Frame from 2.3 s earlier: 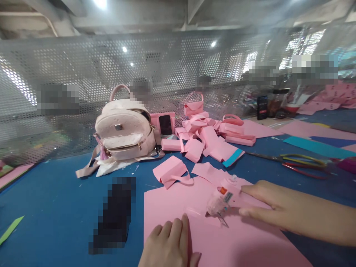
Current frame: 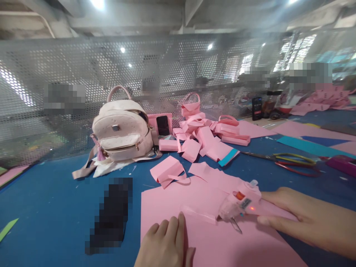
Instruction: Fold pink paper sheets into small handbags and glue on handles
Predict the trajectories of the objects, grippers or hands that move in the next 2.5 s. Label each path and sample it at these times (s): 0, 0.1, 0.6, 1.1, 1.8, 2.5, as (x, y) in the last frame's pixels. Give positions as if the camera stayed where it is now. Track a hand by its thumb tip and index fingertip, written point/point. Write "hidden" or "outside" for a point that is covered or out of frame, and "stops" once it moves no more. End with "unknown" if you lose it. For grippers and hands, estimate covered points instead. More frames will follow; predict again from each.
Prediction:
pink hot glue gun: (245, 202) (246, 202) (243, 202) (246, 204) (238, 200) (229, 197)
left hand: (184, 238)/(184, 213) (182, 238)/(183, 213) (184, 237)/(184, 214) outside/(211, 224) (225, 265)/(210, 224) (223, 262)/(211, 223)
right hand: (254, 212)/(255, 215) (255, 213)/(254, 214) (252, 212)/(249, 214) (256, 214)/(250, 213) (249, 209)/(264, 221) (238, 203)/(250, 216)

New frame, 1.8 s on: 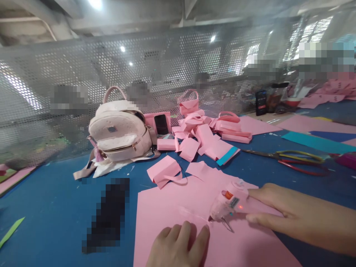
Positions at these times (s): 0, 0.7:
pink hot glue gun: (233, 202) (222, 199)
right hand: (243, 211)/(261, 224) (230, 206)/(244, 218)

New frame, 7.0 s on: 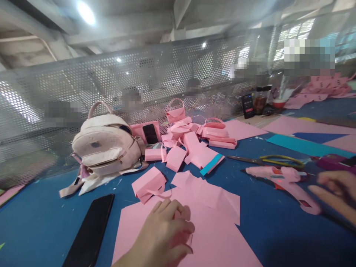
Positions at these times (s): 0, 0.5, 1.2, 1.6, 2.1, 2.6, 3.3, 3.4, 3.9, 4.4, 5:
narrow pink paper strip: (190, 237) (189, 235) (188, 231) (170, 234) (172, 232) (173, 233) (170, 243) (172, 244) (173, 244) (172, 245) (174, 238)
left hand: (191, 254)/(196, 232) (189, 229)/(192, 237) (181, 227)/(177, 231) (140, 223)/(141, 229) (147, 225)/(156, 223) (148, 222)/(156, 219) (150, 222)/(152, 231) (151, 221)/(152, 231) (151, 225)/(152, 234) (151, 230)/(150, 241) (147, 189)/(147, 171)

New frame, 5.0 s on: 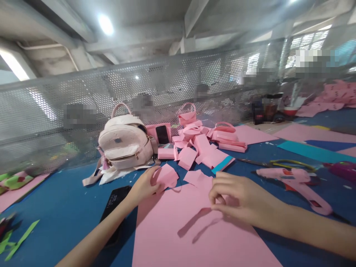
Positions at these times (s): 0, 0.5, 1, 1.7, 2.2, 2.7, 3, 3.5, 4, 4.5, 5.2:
narrow pink paper strip: (195, 220) (192, 199) (178, 217) (181, 217) (180, 216) (180, 209) (180, 208) (180, 208) (180, 207) (180, 206) (181, 189)
small pink paper handbag: (166, 177) (166, 180) (175, 200) (174, 199) (175, 200) (173, 195) (174, 196) (174, 197) (174, 197) (174, 196) (172, 191)
left hand: (163, 183)/(162, 167) (157, 176)/(164, 180) (165, 185)/(177, 194) (161, 224)/(176, 184) (166, 194)/(174, 191) (165, 188)/(168, 196) (165, 190)/(167, 199) (164, 191)/(171, 190) (163, 189)/(172, 190) (164, 188)/(174, 188) (164, 190)/(175, 187)
right hand: (214, 199)/(219, 208) (209, 188)/(212, 189) (194, 208)/(197, 208) (195, 210)/(197, 205) (194, 212)/(197, 206) (194, 205)/(198, 204) (194, 200)/(196, 202) (195, 194)/(195, 196) (196, 192)/(195, 194) (193, 187)/(194, 188) (195, 240)/(176, 200)

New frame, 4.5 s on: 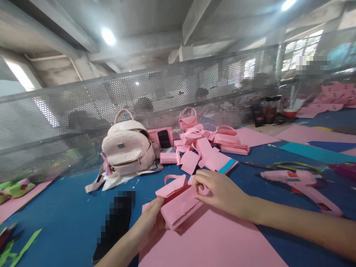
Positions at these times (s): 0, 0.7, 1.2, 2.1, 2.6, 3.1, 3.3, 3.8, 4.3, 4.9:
narrow pink paper strip: (185, 212) (185, 194) (187, 197) (185, 196) (186, 200) (194, 226) (193, 228) (198, 225) (196, 228) (195, 227)
small pink paper handbag: (178, 202) (176, 196) (178, 197) (178, 195) (177, 197) (188, 214) (186, 214) (191, 212) stops
left hand: (168, 194)/(178, 194) (168, 195)/(179, 192) (168, 196)/(178, 194) (172, 199)/(175, 198) (163, 194)/(177, 193) (169, 202)/(174, 209) (173, 199)/(176, 213) (184, 223)/(186, 213) (190, 228)/(186, 219) (191, 229)/(189, 217)
right hand: (197, 192)/(199, 192) (202, 248)/(181, 205) (200, 242)/(178, 211) (201, 242)/(181, 205) (202, 242)/(181, 207) (197, 215)/(187, 197) (197, 221)/(193, 211) (198, 214)/(197, 211) (195, 227)/(197, 216) (198, 223)/(197, 216)

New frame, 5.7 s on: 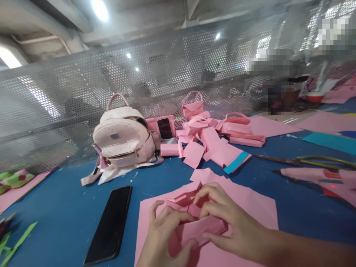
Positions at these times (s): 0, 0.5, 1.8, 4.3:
small pink paper handbag: (194, 218) (194, 217) (194, 216) (187, 212)
left hand: (192, 237)/(195, 224) (186, 235)/(199, 223) (182, 234)/(189, 223) unknown
right hand: (204, 231)/(197, 224) (201, 229)/(203, 233) (208, 225)/(212, 224) (210, 224)/(207, 230)

